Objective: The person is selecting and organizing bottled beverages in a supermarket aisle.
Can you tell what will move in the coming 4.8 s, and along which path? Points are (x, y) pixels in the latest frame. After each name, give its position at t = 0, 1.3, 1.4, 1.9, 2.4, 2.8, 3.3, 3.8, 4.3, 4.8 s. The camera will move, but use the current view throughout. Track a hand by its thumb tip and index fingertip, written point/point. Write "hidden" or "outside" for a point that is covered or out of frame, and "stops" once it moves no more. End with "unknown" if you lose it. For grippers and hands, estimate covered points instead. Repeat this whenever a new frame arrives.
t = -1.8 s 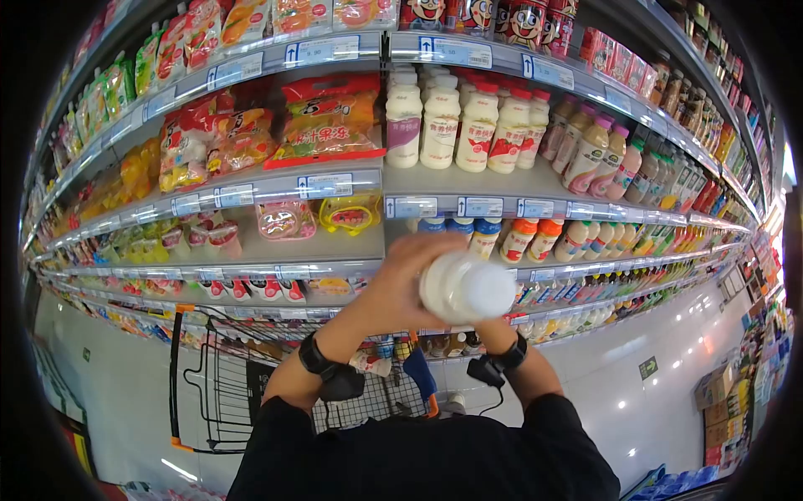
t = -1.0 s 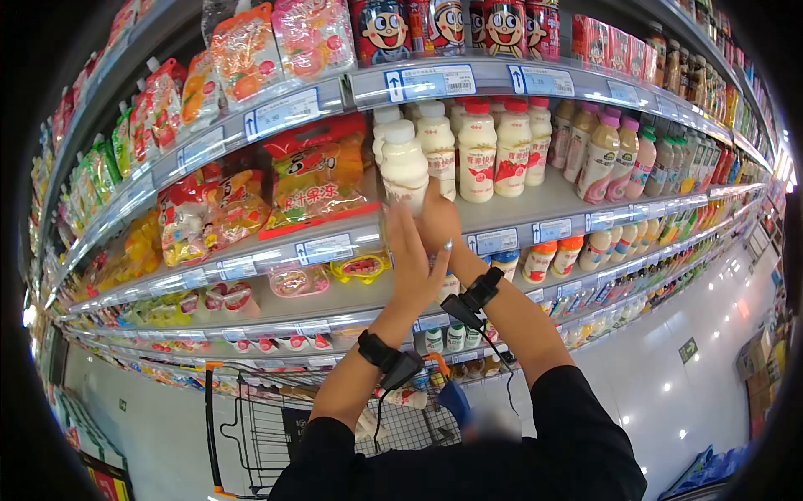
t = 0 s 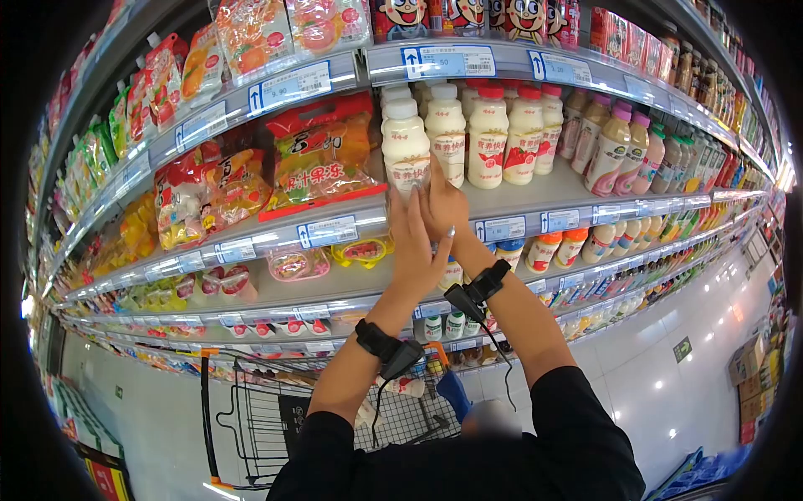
white-capped milk drink bottle: (405, 149) (405, 149) (404, 149) (403, 151) (404, 153) (409, 170) stops
left hand: (443, 231)/(412, 191) (444, 238)/(409, 196) (445, 237)/(409, 194) (442, 241)/(413, 193) (458, 243)/(430, 205) (402, 339)/(371, 319) (369, 440)/(363, 442) (339, 439)/(341, 444) (355, 436)/(353, 439) (345, 430)/(342, 430)
right hand: (417, 190)/(436, 153) (414, 191)/(432, 165) (414, 188)/(432, 166) (413, 192)/(431, 168) (423, 198)/(440, 164) (446, 303)/(451, 285) (397, 423)/(401, 425) (340, 418)/(343, 422) (387, 416)/(389, 420) (341, 418)/(346, 409)

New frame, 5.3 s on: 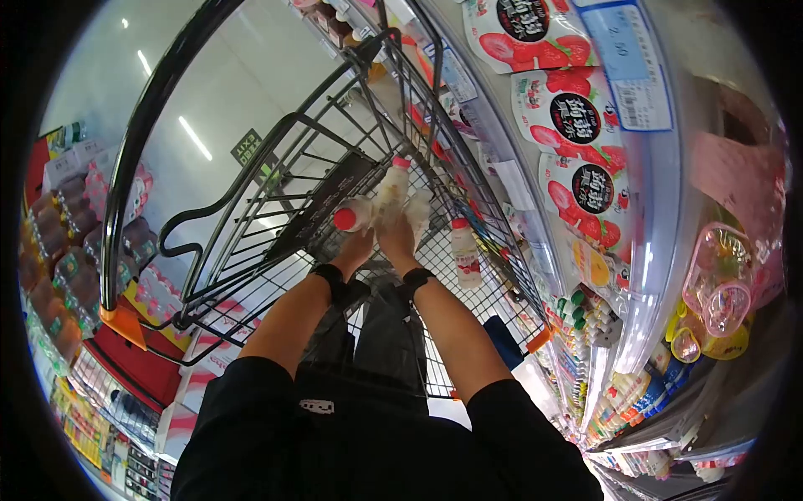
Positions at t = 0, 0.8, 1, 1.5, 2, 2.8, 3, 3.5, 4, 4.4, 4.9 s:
pink-capped milk drink bottle: (393, 189) (388, 191) (388, 190) (416, 227) (489, 400) outside outside outside (564, 487) (611, 485) (657, 471)
left hand: (372, 229)/(368, 225) (378, 220)/(378, 226) (381, 222)/(379, 226) (397, 257)/(388, 242) (452, 427)/(477, 399) outside outside outside/(533, 490) (555, 484)/(553, 467) (599, 479)/(618, 483) (647, 460)/(661, 464)
right hand: (380, 222)/(393, 209) (376, 191)/(408, 181) (378, 188)/(406, 180) (408, 221)/(434, 204) (481, 405)/(515, 382) outside outside outside outside/(568, 500) (599, 493)/(618, 485) (645, 475)/(655, 472)

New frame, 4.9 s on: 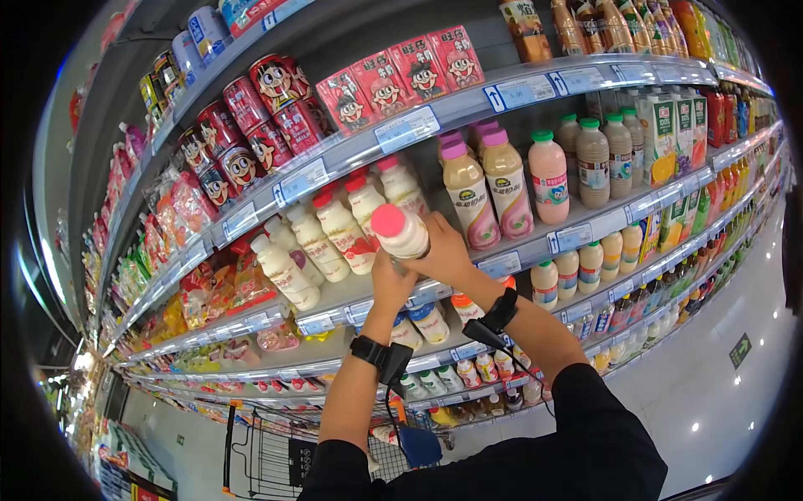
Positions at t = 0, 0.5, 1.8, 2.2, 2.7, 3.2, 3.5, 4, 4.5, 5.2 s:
pink-capped milk drink bottle: (400, 233) (399, 216) (398, 214) (397, 215) (397, 215) (398, 217) (394, 219) (394, 219) (396, 219) (405, 213)
left hand: (418, 262)/(397, 235) (418, 258)/(390, 238) (419, 252)/(385, 235) (422, 259)/(385, 238) (422, 257)/(387, 237) (422, 253)/(387, 242) (419, 252)/(388, 249) (419, 254)/(388, 248) (420, 256)/(387, 245) (422, 260)/(392, 240)
right hand: (403, 258)/(419, 222) (405, 247)/(428, 221) (409, 247)/(423, 219) (399, 241)/(425, 202) (403, 239)/(420, 203) (429, 207)/(428, 199) (411, 211)/(420, 193) (410, 217)/(420, 202) (411, 244)/(417, 206) (409, 255)/(424, 215)

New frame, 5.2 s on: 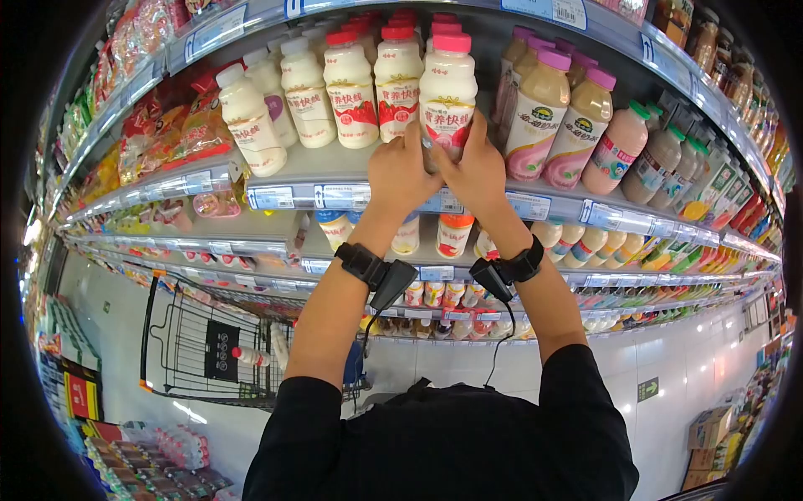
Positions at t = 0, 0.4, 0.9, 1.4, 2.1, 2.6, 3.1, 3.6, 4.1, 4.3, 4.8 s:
red-capped milk drink bottle: hidden hidden hidden hidden hidden hidden (315, 333) (315, 333) (315, 333) (314, 332) (275, 350)
left hand: (444, 161)/(418, 121) (441, 160)/(419, 121) (439, 160)/(419, 120) (439, 160)/(419, 119) (444, 159)/(419, 118) (440, 166)/(413, 123) (359, 286)/(345, 262) (302, 366)/(305, 372) (273, 360)/(286, 370) (282, 360)/(292, 369) (264, 348)/(273, 344)
right hand: (434, 149)/(474, 109) (433, 151)/(474, 112) (434, 150)/(474, 116) (433, 149)/(473, 115) (435, 147)/(473, 116) (436, 149)/(476, 113) (387, 270)/(396, 246) (297, 357)/(303, 350) (312, 348)/(319, 327) (315, 349)/(321, 330) (272, 355)/(280, 358)

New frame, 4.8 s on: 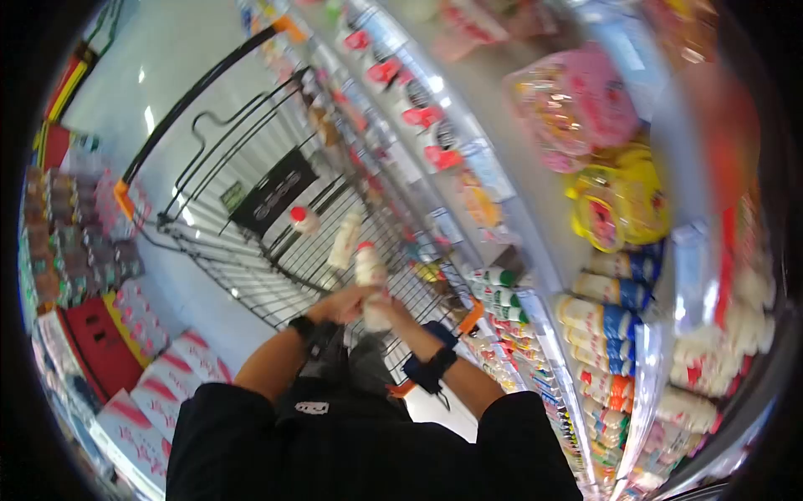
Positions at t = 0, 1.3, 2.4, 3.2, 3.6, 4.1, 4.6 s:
red-capped milk drink bottle: (373, 287) (581, 468) (600, 490) (598, 476) (647, 439) (681, 412) (693, 397)
left hand: (376, 294)/(386, 292) outside/(591, 491) outside outside/(613, 475) (635, 494)/(668, 469) (664, 452)/(698, 432) (674, 420)/(702, 403)
right hand: (372, 299)/(369, 296) outside/(558, 474) outside outside (622, 442)/(654, 453) (673, 414)/(690, 419) (682, 412)/(695, 420)

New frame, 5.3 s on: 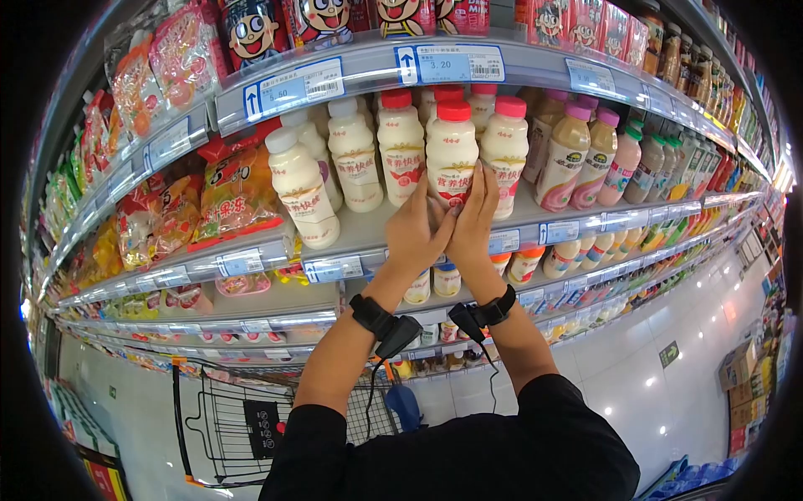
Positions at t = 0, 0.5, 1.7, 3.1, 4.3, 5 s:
red-capped milk drink bottle: (452, 157) (454, 156) (452, 165) (450, 163) (444, 163) (475, 163)
left hand: (450, 212)/(423, 172) (451, 209)/(431, 175) (464, 217)/(431, 185) (464, 215)/(436, 187) (457, 217)/(434, 181) (362, 417)/(355, 418)
right hand: (442, 199)/(482, 166) (447, 200)/(480, 169) (495, 201)/(532, 175) (496, 202)/(534, 175) (492, 204)/(534, 174) (377, 408)/(367, 390)

